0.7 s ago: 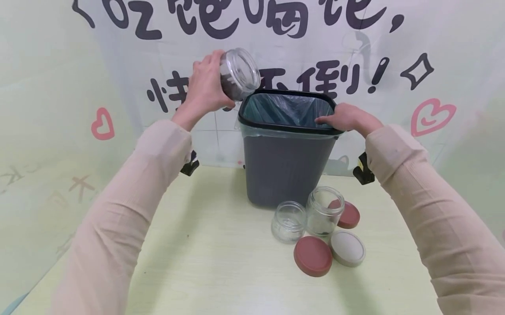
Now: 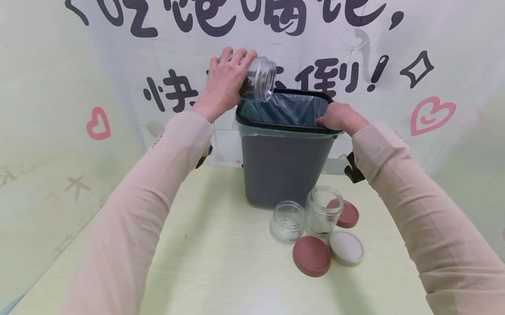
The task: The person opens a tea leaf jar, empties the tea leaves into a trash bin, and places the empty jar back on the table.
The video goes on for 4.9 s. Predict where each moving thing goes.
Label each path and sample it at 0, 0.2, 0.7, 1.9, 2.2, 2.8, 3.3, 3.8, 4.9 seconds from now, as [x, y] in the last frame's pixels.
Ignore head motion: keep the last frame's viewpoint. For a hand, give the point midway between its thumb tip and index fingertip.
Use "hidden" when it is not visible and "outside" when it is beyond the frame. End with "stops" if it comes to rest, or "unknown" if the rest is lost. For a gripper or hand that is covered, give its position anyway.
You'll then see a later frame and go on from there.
clear glass tea jar: [252, 79] [256, 80] [257, 78] [264, 72] [266, 74] [274, 83] [275, 89] [273, 92] [275, 88]
left hand: [240, 74] [242, 73] [247, 75] [266, 69] [267, 74] [267, 83] [267, 87] [276, 94] [269, 85]

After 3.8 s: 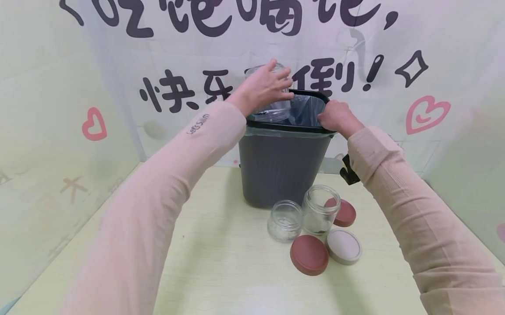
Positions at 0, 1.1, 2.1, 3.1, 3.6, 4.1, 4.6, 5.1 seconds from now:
clear glass tea jar: [269, 92] [271, 88] [268, 76] [228, 68] [194, 100] [206, 164] [233, 199] [247, 209]
left hand: [272, 94] [265, 85] [263, 74] [222, 72] [193, 99] [201, 165] [228, 199] [239, 210]

